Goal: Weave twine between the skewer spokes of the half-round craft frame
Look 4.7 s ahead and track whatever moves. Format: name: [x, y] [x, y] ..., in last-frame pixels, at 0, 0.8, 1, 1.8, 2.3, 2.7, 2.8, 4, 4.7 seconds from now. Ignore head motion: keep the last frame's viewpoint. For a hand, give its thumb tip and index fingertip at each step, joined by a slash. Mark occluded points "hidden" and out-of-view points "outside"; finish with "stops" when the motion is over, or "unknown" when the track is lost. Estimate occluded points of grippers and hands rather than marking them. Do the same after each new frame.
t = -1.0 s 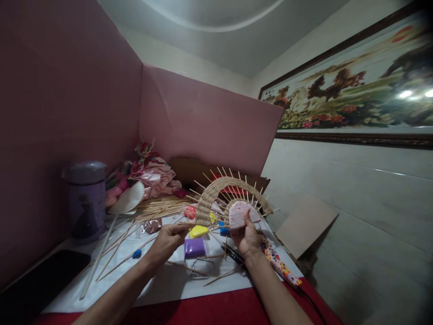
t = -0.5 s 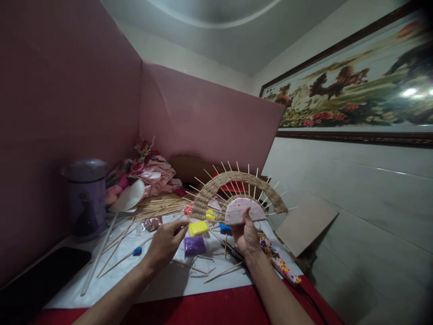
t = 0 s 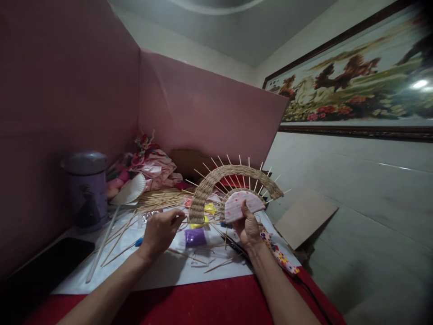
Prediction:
half-round skewer frame woven with twine: [235, 190] [229, 195] [226, 196] [228, 196] [226, 196] [230, 194] [230, 194] [230, 195] [228, 199]
left hand: [183, 216]/[184, 218] [192, 222]/[183, 226] [196, 223]/[187, 229] [194, 223]/[194, 219] [194, 218]/[191, 218] [195, 216]/[193, 217] [195, 216]/[192, 218] [192, 217]/[193, 214] [191, 217]/[190, 215]
right hand: [242, 199]/[241, 199] [241, 201]/[239, 200] [239, 202]/[237, 200] [240, 201]/[237, 207] [240, 201]/[236, 207] [240, 201]/[234, 205] [237, 202]/[232, 207] [233, 203]/[229, 206] [231, 204]/[228, 208]

